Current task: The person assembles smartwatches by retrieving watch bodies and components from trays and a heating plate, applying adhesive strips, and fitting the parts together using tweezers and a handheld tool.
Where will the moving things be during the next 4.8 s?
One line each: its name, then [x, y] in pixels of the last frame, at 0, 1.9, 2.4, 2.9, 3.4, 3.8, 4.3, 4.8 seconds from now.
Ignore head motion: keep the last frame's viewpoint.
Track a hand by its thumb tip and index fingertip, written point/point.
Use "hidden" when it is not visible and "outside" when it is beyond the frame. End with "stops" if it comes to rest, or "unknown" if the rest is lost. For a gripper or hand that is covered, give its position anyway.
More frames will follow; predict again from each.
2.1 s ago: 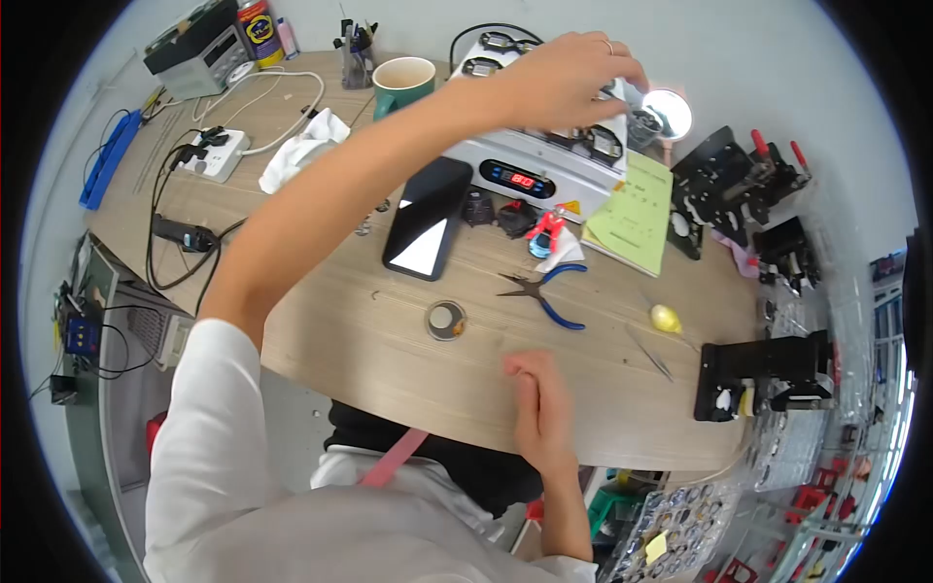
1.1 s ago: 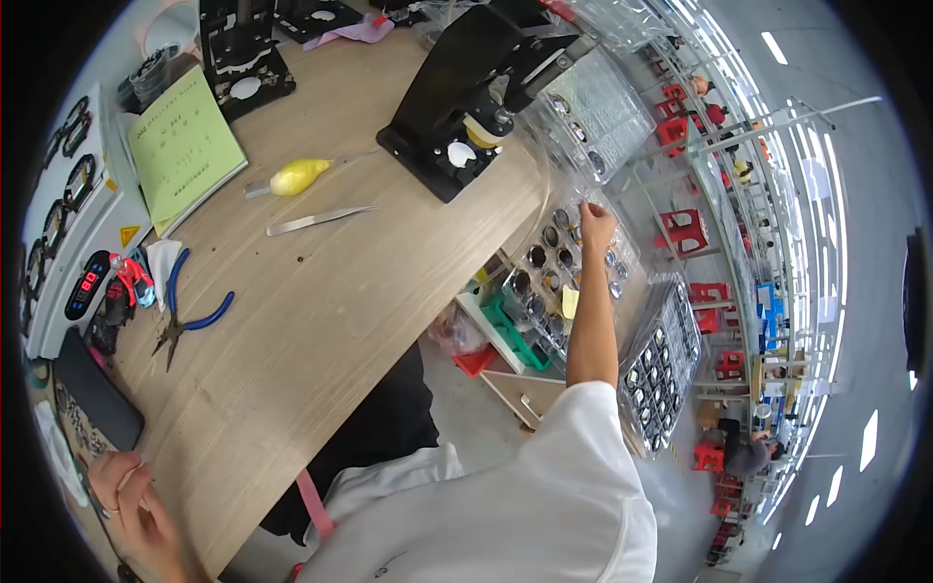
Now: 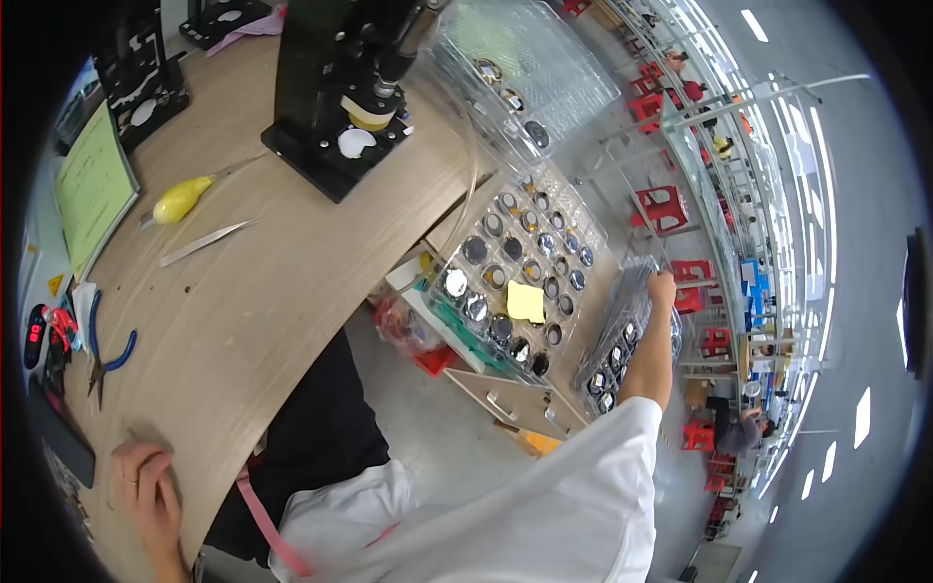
flat metal tweezers: hidden hidden hidden hidden [181, 473] [170, 478] [173, 508] [171, 505]
black smartwatch body: hidden hidden [154, 456] [133, 466] [134, 475] stops
black smartwatch body: hidden hidden [159, 442] [165, 376] stops
round watch screen with orange flex cable: hidden hidden hidden hidden [136, 462] [123, 451] stops

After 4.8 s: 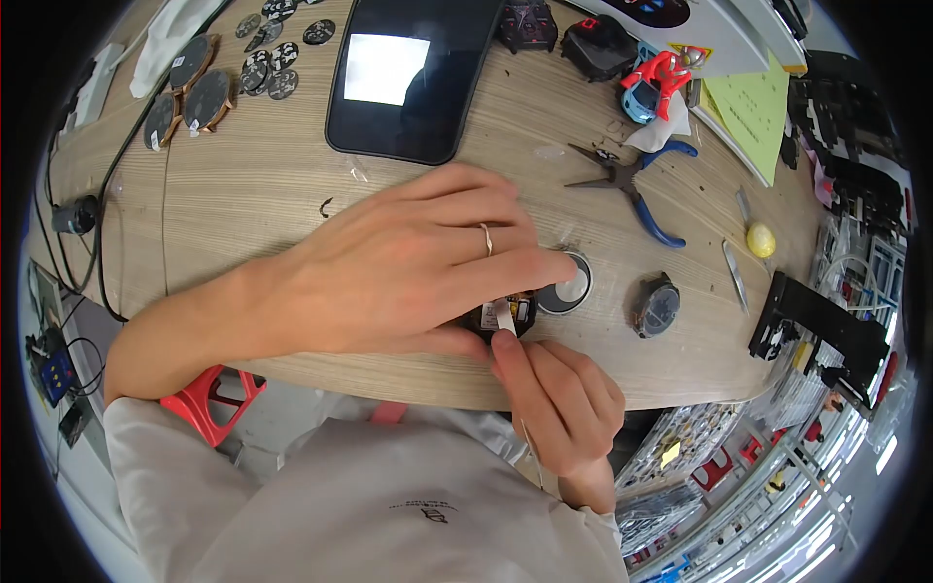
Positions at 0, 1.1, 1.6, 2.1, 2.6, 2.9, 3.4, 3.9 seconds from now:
flat metal tweezers: [518, 394] [672, 391] [674, 419] [686, 411] [682, 357] [680, 342] [697, 339] [651, 394]
black smartwatch body: [655, 305] [657, 315] [630, 340] [622, 330] [618, 325] [611, 329] [619, 345] [622, 343]
round watch screen with orange flex cable: [659, 308] [660, 316] [635, 319] [607, 322] hidden hidden hidden [593, 279]
left hand: [465, 351]/[560, 267] [602, 344]/[709, 287] [597, 336]/[720, 317] [580, 349]/[653, 320] [594, 346]/[692, 310] [591, 346]/[689, 296] [600, 356]/[701, 289] [500, 364]/[571, 265]
right hand: [512, 370]/[511, 330] [676, 336]/[699, 317] [634, 376]/[661, 392] [682, 414]/[681, 366] [659, 338]/[650, 324] [656, 323]/[643, 311] [693, 328]/[662, 313] [606, 369]/[651, 344]

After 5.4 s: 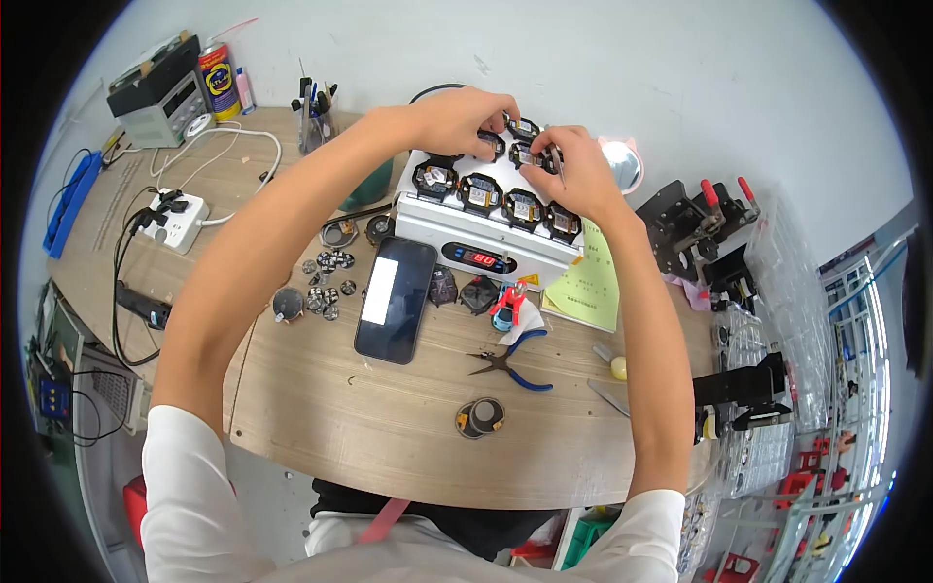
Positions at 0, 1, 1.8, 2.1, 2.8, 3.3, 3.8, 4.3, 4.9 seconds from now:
flat metal tweezers: hidden hidden hidden [491, 428] [635, 546] hidden hidden hidden hidden
round watch screen with orange flex cable: [471, 421] [471, 421] [471, 421] [467, 422] [614, 520] hidden hidden hidden hidden
round watch screen with orange flex cable: [487, 414] [487, 414] [487, 414] [478, 421] [623, 524] hidden hidden hidden hidden
black smartwatch body: hidden [447, 149] [444, 133] [415, 132] [427, 441] [432, 442] [428, 441] [445, 451] hidden
left hand: [485, 155]/[513, 119] [445, 136]/[458, 116] [446, 144]/[451, 102] [418, 136]/[410, 89] [418, 442]/[435, 408] [439, 459]/[461, 415] [441, 460]/[461, 414] [446, 466]/[483, 426] [471, 467]/[500, 439]
right hand: [527, 172]/[538, 152] [580, 212]/[573, 200] [527, 373]/[526, 351] [471, 439]/[470, 407] [609, 535]/[634, 530] [697, 582]/outside [711, 545]/[712, 554] [741, 543]/[743, 538] outside

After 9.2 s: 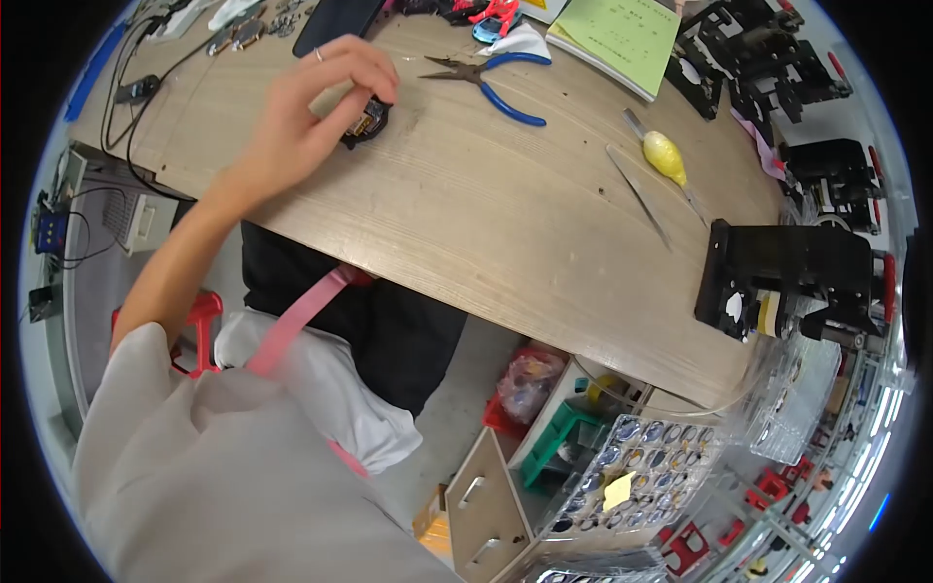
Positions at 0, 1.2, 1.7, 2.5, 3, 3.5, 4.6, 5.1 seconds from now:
flat metal tweezers: hidden hidden hidden [470, 185] [471, 156] [472, 130] [377, 230] [378, 210]
blue-handled pliers: [477, 73] [477, 73] [514, 94] [600, 113] stops
black smartwatch body: [364, 120] [341, 128] stops
black smartwatch body: hidden hidden hidden hidden [405, 54] [386, 85] [371, 115] [372, 121]
round watch screen with orange flex cable: hidden hidden hidden hidden [445, 102] [432, 137] stops
black smartwatch with loose screen: hidden hidden hidden [510, 178] [541, 88] [528, 99] stops
left hand: [366, 86]/[383, 93] [450, 40]/[444, 36] [490, 100]/[498, 83] [365, 119]/[393, 101] [383, 127]/[427, 37] [379, 136]/[425, 67] [351, 161]/[397, 98] [354, 167]/[391, 103]
right hand: [626, 577]/outside [658, 555]/[658, 564] [664, 557]/[663, 564] [478, 157]/[506, 136] [486, 61]/[507, 59] [445, 142]/[455, 96] [379, 197]/[390, 170] [389, 204]/[382, 164]

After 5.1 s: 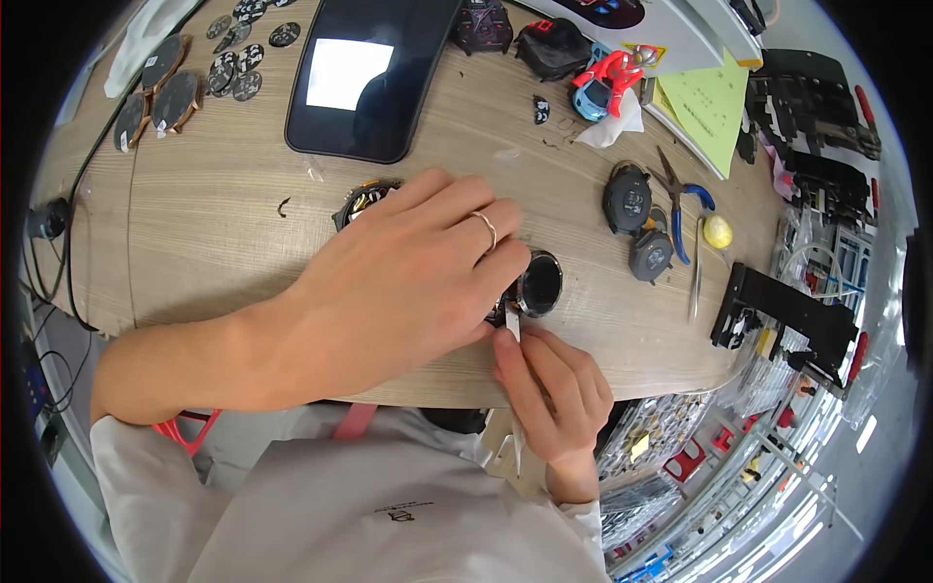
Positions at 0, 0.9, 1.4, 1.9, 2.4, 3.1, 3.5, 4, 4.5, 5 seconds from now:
flat metal tweezers: [516, 386] [509, 374] [529, 415] [585, 417] [587, 419] [610, 409] [660, 378] [660, 382] [519, 398] [512, 379]
round watch screen with orange flex cable: [538, 283] [541, 274] [587, 240] stops
black smartwatch with loose screen: [627, 198] [627, 198] [627, 198] [627, 198] [627, 198] [627, 198] [627, 198] [656, 248] [497, 357] [499, 351]
left hand: [460, 328]/[512, 264] [457, 319]/[491, 264] [482, 333]/[493, 270] unknown
right hand: [507, 357]/[505, 333] [509, 362]/[502, 331] [513, 380]/[503, 378] [573, 352]/[578, 345] [571, 361]/[590, 352] [583, 365]/[605, 354] [649, 349]/[656, 330] [652, 354]/[657, 332] [512, 414]/[529, 404] [520, 403]/[516, 383]

